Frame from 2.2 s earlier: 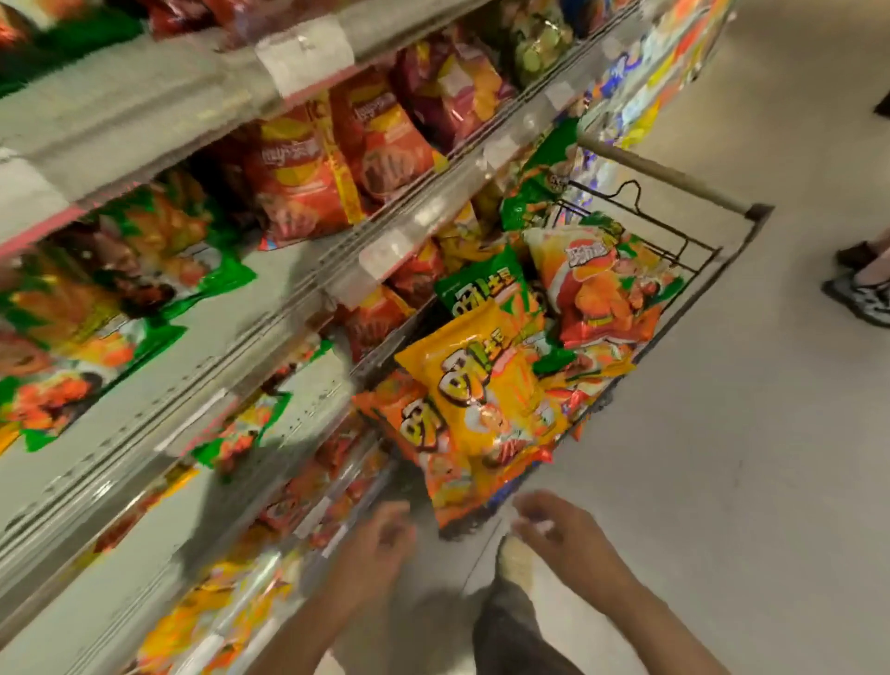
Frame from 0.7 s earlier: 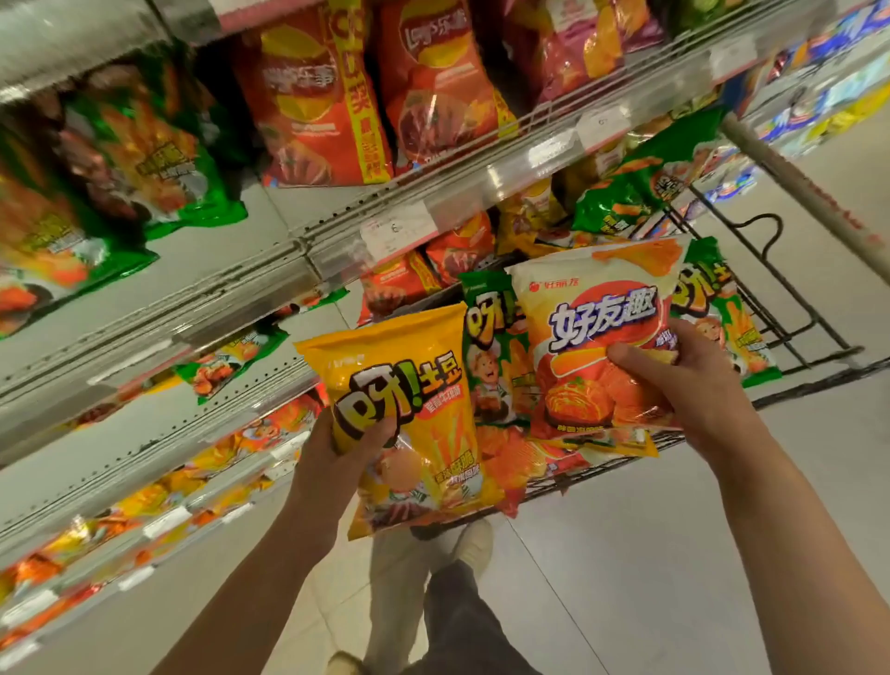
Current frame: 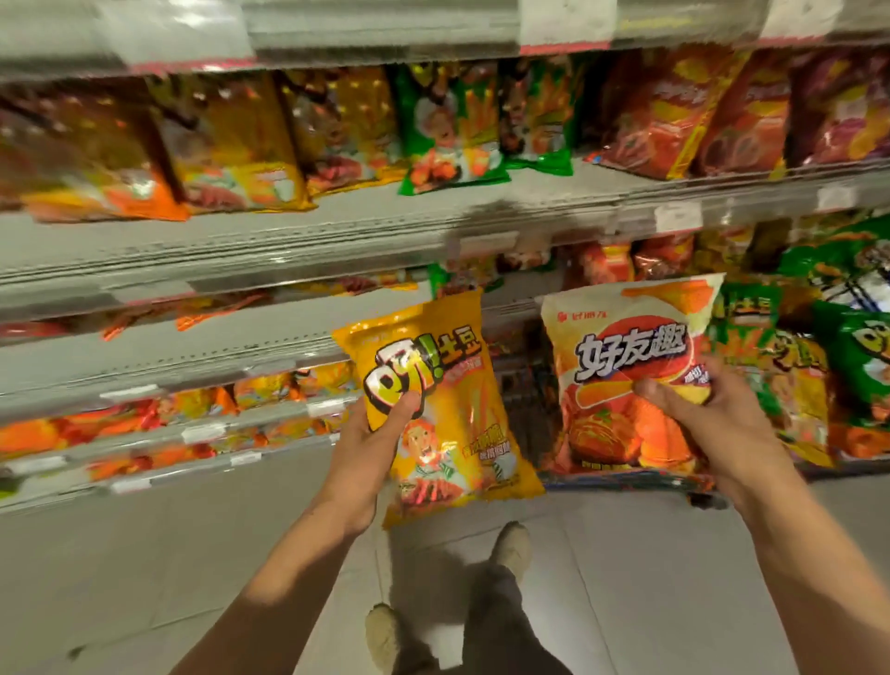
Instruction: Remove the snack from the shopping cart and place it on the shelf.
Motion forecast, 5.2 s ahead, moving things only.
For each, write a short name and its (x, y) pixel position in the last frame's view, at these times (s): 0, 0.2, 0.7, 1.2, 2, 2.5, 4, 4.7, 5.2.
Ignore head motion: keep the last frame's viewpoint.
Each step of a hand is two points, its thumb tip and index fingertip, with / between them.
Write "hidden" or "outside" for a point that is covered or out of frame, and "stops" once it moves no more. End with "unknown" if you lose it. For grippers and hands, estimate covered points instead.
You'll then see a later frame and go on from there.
yellow potato stick bag: (438, 406) (369, 430) (299, 435) (351, 332) (372, 287) (372, 284) hidden hidden hidden
white and red chip bag: (630, 383) (552, 383) (429, 384) (438, 343) (446, 330) (421, 339) (3, 346) (6, 339) (13, 345)
left hand: (418, 397)/(414, 380) (337, 424)/(336, 409) (275, 416)/(283, 415) (335, 326)/(342, 325) (360, 275)/(363, 281) (335, 284)/(336, 287) outside outside outside
right hand: (644, 385)/(652, 355) (558, 388)/(568, 352) (433, 379)/(446, 360) (439, 347)/(454, 325) (452, 334)/(464, 321) (426, 344)/(436, 327) (18, 327)/(28, 325) (21, 345)/(23, 330) (39, 349)/(70, 332)

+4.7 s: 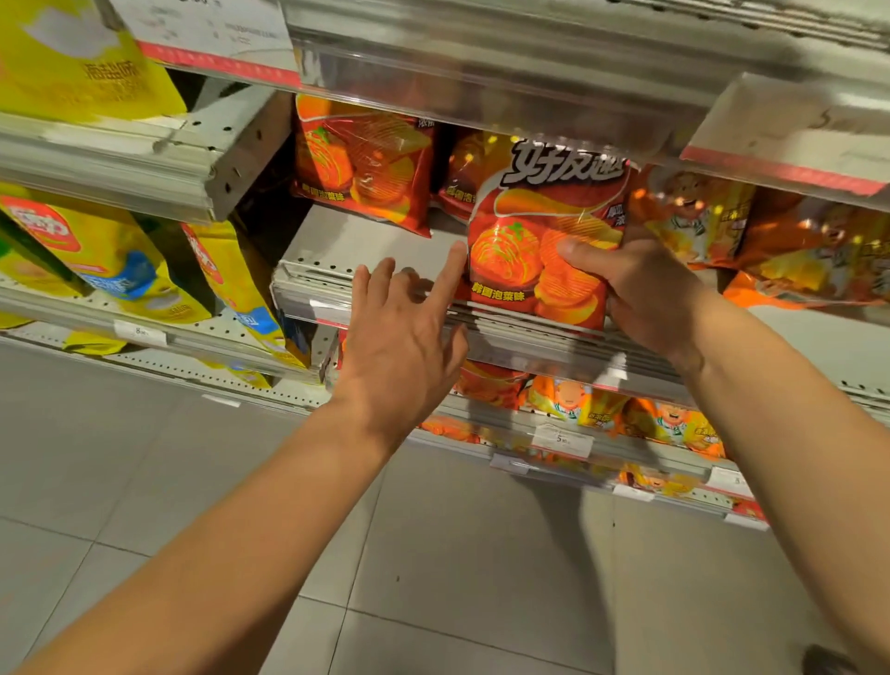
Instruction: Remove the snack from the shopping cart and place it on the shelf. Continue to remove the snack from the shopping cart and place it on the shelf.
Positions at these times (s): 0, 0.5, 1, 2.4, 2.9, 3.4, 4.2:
left hand: (462, 322)/(453, 237) (475, 325)/(444, 237) outside outside unknown
right hand: (555, 246)/(546, 223) (620, 267)/(648, 255) outside unknown

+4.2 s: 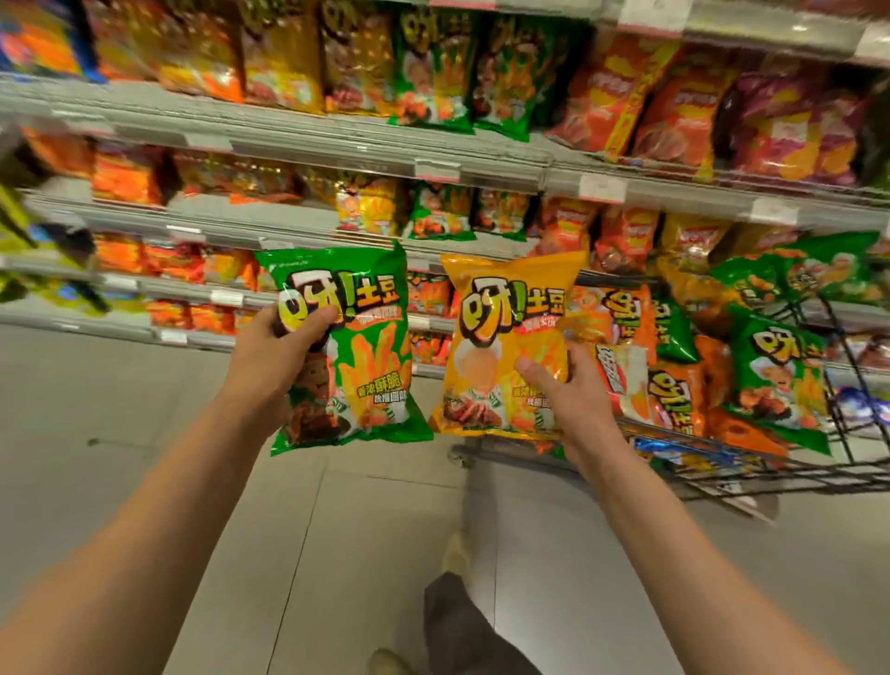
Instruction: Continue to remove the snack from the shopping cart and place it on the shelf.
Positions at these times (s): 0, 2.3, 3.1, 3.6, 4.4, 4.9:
green potato stick bag: (345, 348) (244, 233) (243, 227) (332, 227) (505, 222) (507, 229)
yellow potato stick bag: (506, 345) (326, 195) (320, 189) (305, 212) stops
left hand: (327, 309)/(324, 312) (236, 204)/(235, 212) (238, 202)/(235, 211) (332, 200)/(332, 205) (493, 209)/(500, 209) (501, 211)/(502, 219)
right hand: (514, 357)/(530, 342) (309, 190)/(325, 193) (304, 209)/(298, 178) (381, 245)/(391, 223) (516, 249)/(533, 232) (507, 247)/(510, 224)

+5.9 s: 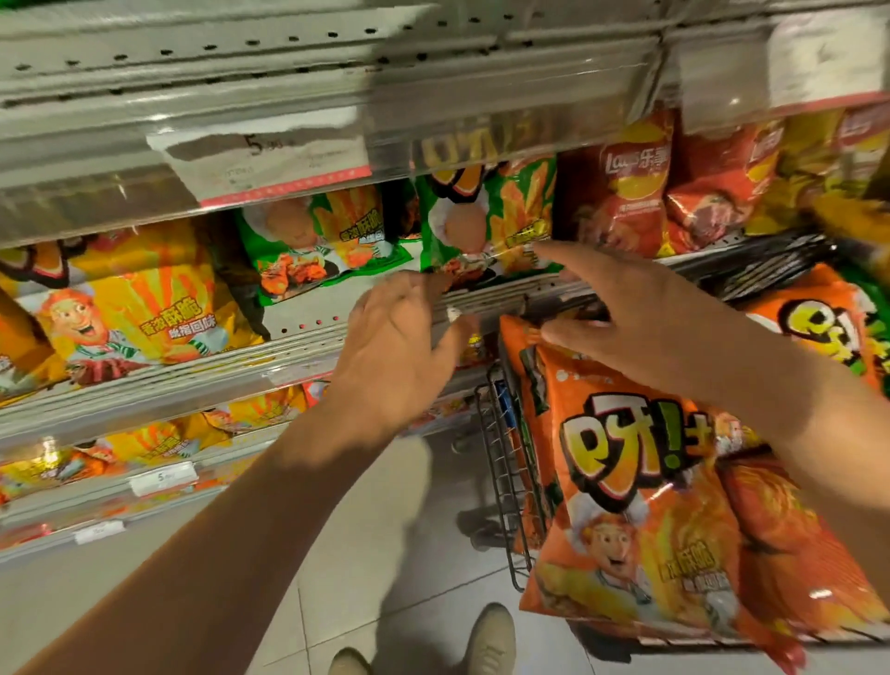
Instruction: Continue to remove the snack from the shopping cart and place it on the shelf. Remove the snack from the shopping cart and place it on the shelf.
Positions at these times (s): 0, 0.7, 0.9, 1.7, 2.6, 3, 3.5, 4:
orange potato stick bag: (804, 323) (804, 323) (804, 323) (832, 359) outside outside outside outside
green potato stick bag: hidden outside outside outside outside outside outside (326, 463)
left hand: (472, 314)/(451, 279) outside/(887, 268) outside (852, 354)/(811, 284) outside outside outside outside
right hand: (537, 323)/(527, 236) outside outside outside outside outside outside/(580, 664) (335, 492)/(361, 420)

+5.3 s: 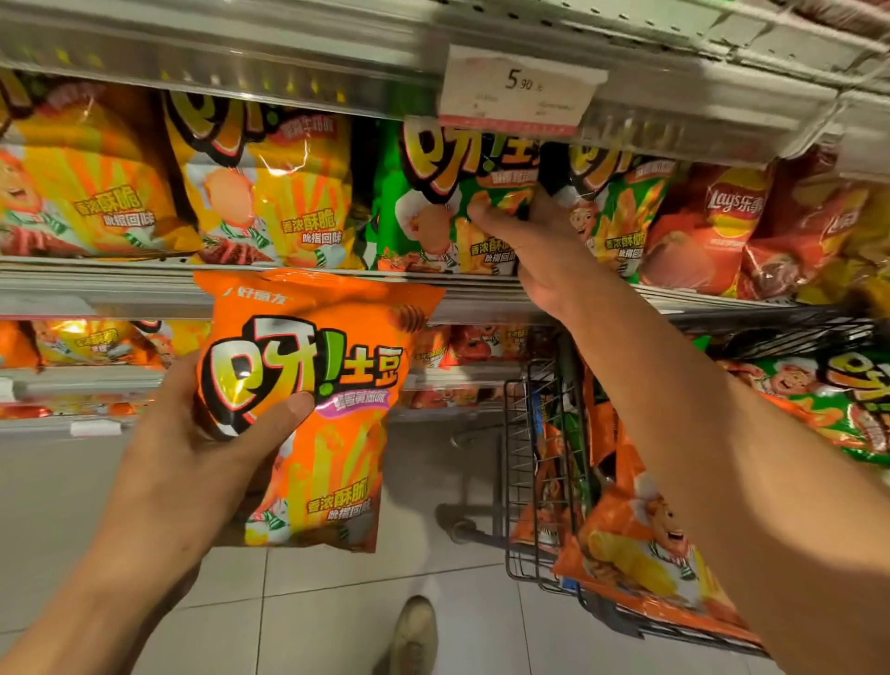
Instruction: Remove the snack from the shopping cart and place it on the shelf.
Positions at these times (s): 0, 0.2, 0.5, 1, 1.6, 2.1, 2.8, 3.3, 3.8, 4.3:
orange potato stick bag: (306, 411) (311, 424) (268, 428) (212, 405) outside outside outside outside outside outside
left hand: (298, 402)/(264, 356) (300, 413)/(262, 361) (258, 427)/(220, 365) (192, 392)/(152, 333) outside outside outside outside outside outside
right hand: (467, 216)/(480, 188) (477, 203)/(507, 185) (429, 229)/(467, 146) (405, 246)/(428, 168) (98, 363)/(103, 298) unknown

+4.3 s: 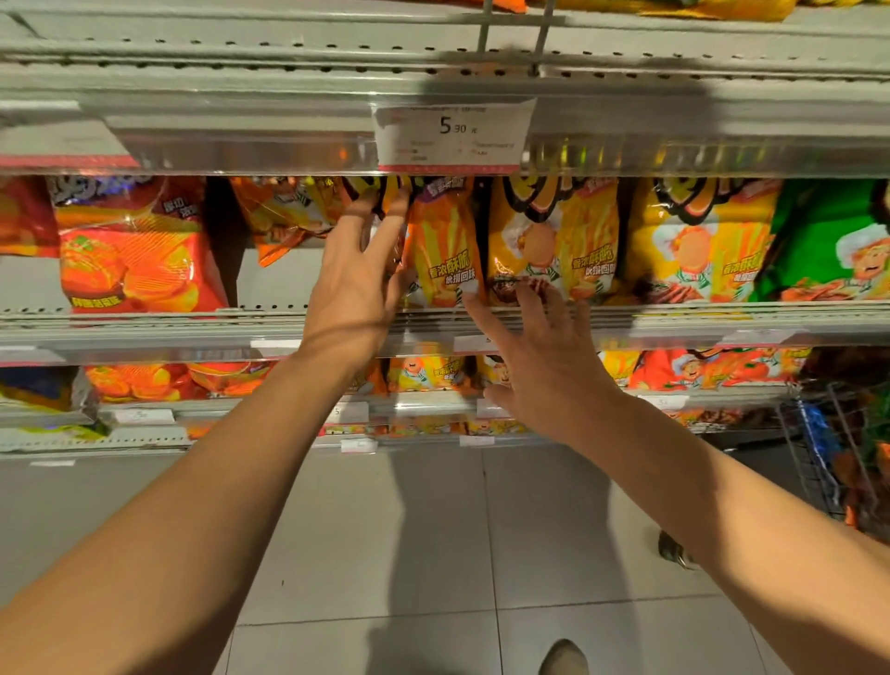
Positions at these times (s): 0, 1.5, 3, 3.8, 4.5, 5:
left hand: (398, 267)/(401, 192) outside outside outside outside (466, 524)/(428, 454)
right hand: (475, 378)/(473, 284) outside outside outside outside (843, 574)/(810, 515)

